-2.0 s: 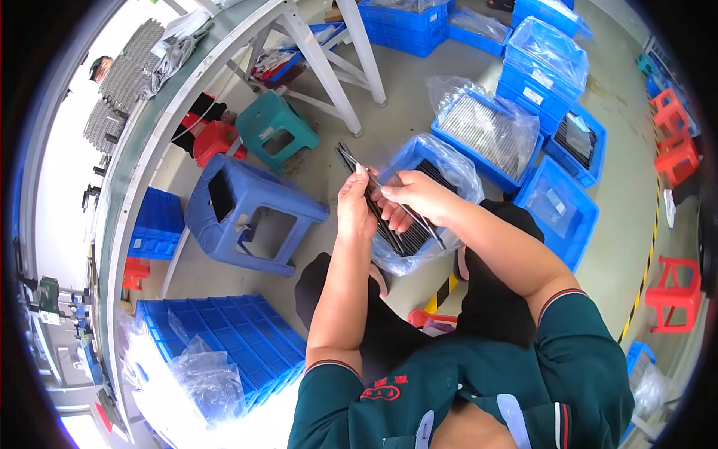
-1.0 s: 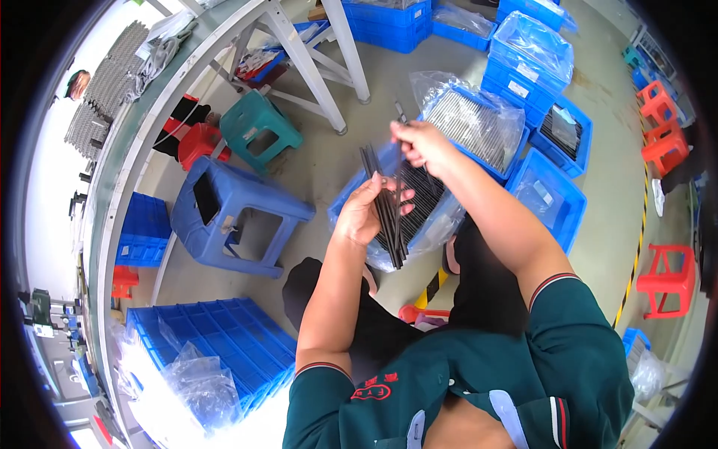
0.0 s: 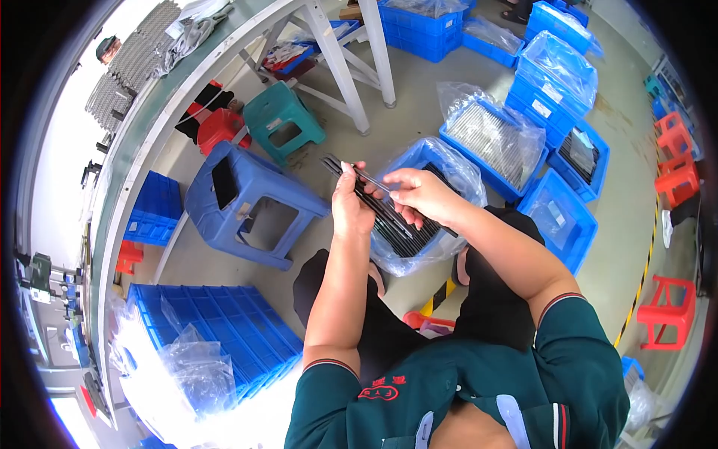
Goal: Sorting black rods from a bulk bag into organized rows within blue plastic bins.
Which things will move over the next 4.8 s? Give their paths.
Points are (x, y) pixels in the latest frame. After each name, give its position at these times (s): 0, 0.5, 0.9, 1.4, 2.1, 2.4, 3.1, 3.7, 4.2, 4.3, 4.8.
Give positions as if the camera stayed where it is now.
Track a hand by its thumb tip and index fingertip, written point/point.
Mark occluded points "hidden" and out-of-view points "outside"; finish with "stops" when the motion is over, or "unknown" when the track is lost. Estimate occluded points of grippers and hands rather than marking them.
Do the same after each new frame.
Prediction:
bundle of black rods: (368, 202) (388, 204) (415, 233) (404, 204) (399, 190) (402, 216) hidden hidden hidden hidden hidden
bundle of black rods: hidden hidden hidden hidden hidden hidden hidden (519, 280) (521, 269) (523, 271) (538, 268)
small metal ring gauge: hidden hidden hidden hidden (316, 191) (309, 193) (314, 185) (367, 175) (372, 169) stops
left hand: (344, 165)/(360, 166) (379, 168)/(390, 177) (423, 199)/(429, 217) (396, 169)/(411, 180) (300, 189)/(322, 190) (294, 186)/(319, 201) (297, 181)/(323, 189) (358, 168)/(372, 180) (365, 161)/(377, 173) stops
right hand: (394, 196)/(386, 189) (392, 156)/(395, 169) (473, 93)/(465, 106) (386, 157)/(391, 179) (384, 189)/(394, 195) (390, 223)/(400, 216) (418, 187)/(420, 186) (534, 279)/(534, 272) (527, 284)/(528, 275) (527, 282)/(529, 274) (532, 274)/(536, 278)

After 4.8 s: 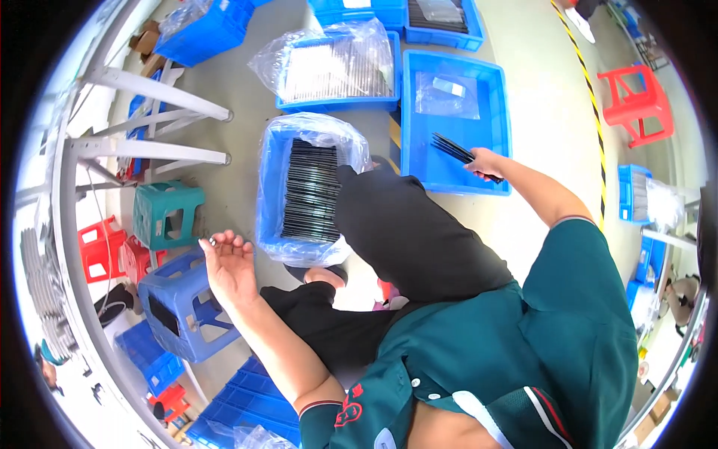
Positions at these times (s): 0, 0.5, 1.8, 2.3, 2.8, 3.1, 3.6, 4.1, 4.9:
bundle of black rods: (466, 157) (303, 117) (215, 183) (238, 111) (232, 214) (239, 238) (238, 234) (226, 198) (231, 198)
small bunch of black rods: hidden hidden hidden hidden (271, 282) (218, 278) (227, 267) (234, 258) (264, 270)
small metal ring gauge: (212, 241) (208, 237) (232, 245) (215, 254) (201, 262) (194, 266) (205, 250) hidden hidden
left hand: (200, 243)/(220, 240) (199, 239)/(217, 231) (219, 246)/(238, 244) (259, 259)/(275, 263) (251, 246)/(269, 248) (186, 270)/(197, 261) (196, 253)/(208, 244) (206, 246)/(224, 245) (237, 249)/(264, 238)
right hand: (464, 167)/(471, 166) (319, 139)/(338, 142) (210, 208)/(222, 204) (215, 123)/(231, 126) (232, 233)/(234, 213) (251, 259)/(249, 247) (246, 255)/(247, 243) (220, 222)/(231, 213) (229, 219)/(246, 218)

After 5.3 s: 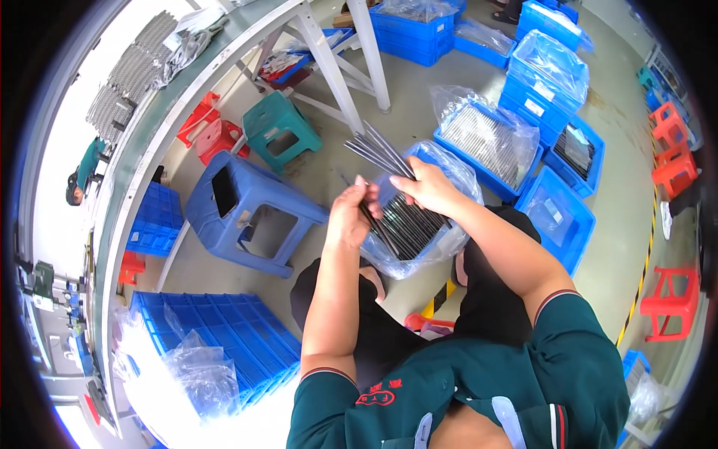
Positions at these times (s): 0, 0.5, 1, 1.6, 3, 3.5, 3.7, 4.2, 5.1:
bundle of black rods: (397, 168) (401, 188) (400, 187) (402, 192) (400, 175) (415, 140) (412, 141) (435, 143) (404, 189)
small bunch of black rods: (369, 216) (350, 197) (349, 195) (349, 192) (371, 188) (408, 222) (407, 224) (392, 221) (355, 198)
left hand: (358, 178)/(371, 188) (327, 170)/(344, 170) (332, 166)/(347, 172) (334, 164)/(347, 172) (368, 172)/(381, 184) (405, 183)/(415, 200) (406, 186)/(414, 203) (387, 187)/(401, 205) (326, 172)/(345, 173)
right hand: (392, 179)/(401, 174) (394, 194)/(399, 195) (390, 195)/(398, 199) (389, 196)/(399, 201) (391, 177)/(394, 183) (404, 152)/(412, 162) (401, 151)/(407, 162) (422, 135)/(426, 147) (395, 199)/(401, 199)

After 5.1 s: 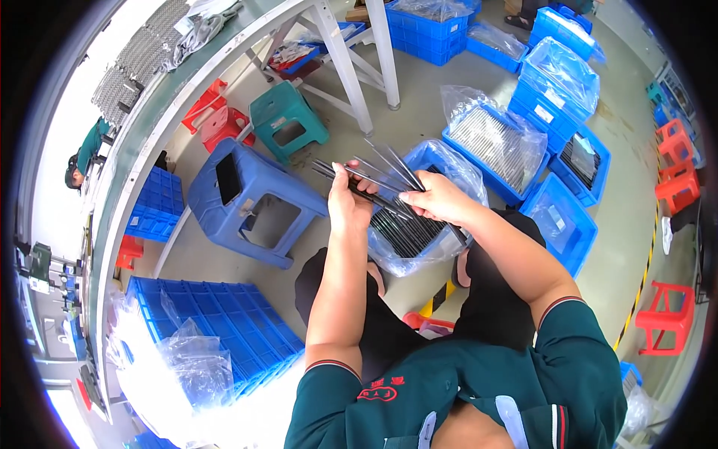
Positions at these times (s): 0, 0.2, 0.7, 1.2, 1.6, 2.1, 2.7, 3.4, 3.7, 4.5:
bundle of black rods: (413, 186) (413, 185) (414, 188) (420, 154) (455, 135) (404, 164) (411, 183) (412, 190) stops
small bunch of black rods: (362, 192) (364, 189) (363, 186) (385, 194) (422, 224) (412, 227) (363, 199) (373, 200) (377, 195) (370, 189)
left hand: (335, 164)/(354, 166) (338, 162)/(358, 164) (350, 160)/(365, 163) (380, 167)/(390, 181) (426, 200)/(429, 219) (400, 180)/(412, 196) (333, 162)/(352, 164) (344, 163)/(364, 164) (356, 163)/(373, 166) (358, 161)/(369, 167)
right hand: (404, 195)/(409, 195) (403, 194)/(410, 194) (401, 191)/(410, 199) (407, 161)/(414, 170) (441, 121)/(447, 135) (396, 172)/(411, 180) (400, 192)/(406, 193) (399, 190)/(404, 194) stops

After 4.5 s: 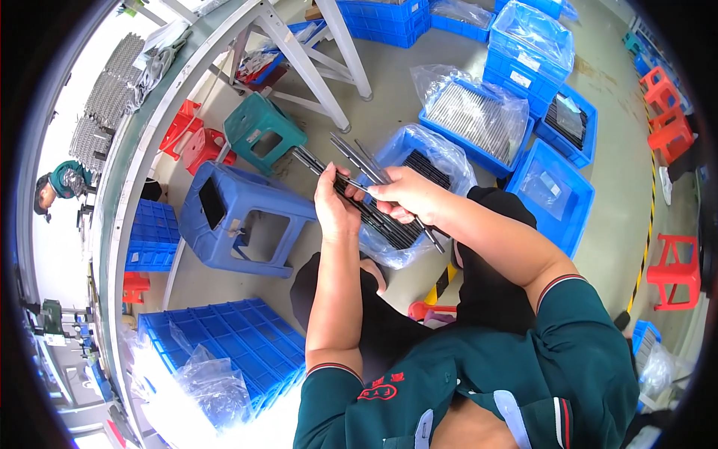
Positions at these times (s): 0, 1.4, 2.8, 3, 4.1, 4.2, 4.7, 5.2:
bundle of black rods: (385, 187) (382, 179) (390, 169) (391, 152) (399, 119) (422, 126) (387, 149) (395, 167)
small bunch of black rods: (344, 192) (357, 186) (358, 175) (367, 174) (400, 204) (403, 207) (391, 202) (353, 194)
left hand: (327, 166)/(340, 169) (336, 170)/(359, 167) (350, 154)/(368, 158) (360, 152)/(376, 153) (397, 164)/(408, 180) (404, 174)/(414, 192) (379, 170)/(395, 181) (327, 165)/(346, 168)
right hand: (372, 188)/(375, 194) (366, 174)/(366, 184) (375, 166)/(380, 174) (376, 154)/(377, 161) (389, 125)/(396, 138) (407, 100)/(413, 114) (383, 157)/(393, 168) (385, 163)/(388, 169)

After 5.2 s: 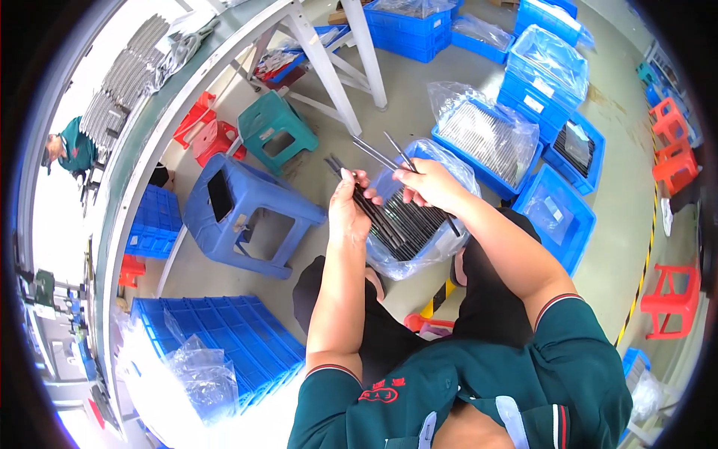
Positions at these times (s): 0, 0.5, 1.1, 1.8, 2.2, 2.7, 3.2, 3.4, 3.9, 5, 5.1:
bundle of black rods: (408, 180) (401, 200) (400, 195) (402, 154) (457, 140) (387, 164) (409, 207) (409, 207) (414, 205) (427, 155) (424, 177)
small bunch of black rods: (365, 202) (354, 201) (355, 196) (397, 217) (398, 224) (391, 221) (348, 203) (353, 203) (351, 197) (394, 214) (393, 214)
left hand: (342, 170)/(360, 176) (323, 173)/(343, 172) (334, 166)/(351, 171) (390, 178)/(404, 193) (394, 190)/(408, 205) (377, 180)/(393, 193) (317, 175)/(337, 175) (326, 174)/(344, 175) (347, 169)/(363, 176) (386, 185)/(401, 199) (382, 184)/(398, 198)
right hand: (399, 174)/(401, 181) (387, 204)/(392, 202) (383, 195)/(390, 202) (392, 160)/(394, 169) (446, 111)/(448, 125) (383, 171)/(397, 180) (388, 203)/(384, 203) (386, 203)/(380, 197) (386, 194)/(374, 187) (410, 141)/(414, 156) (393, 164)/(400, 176)

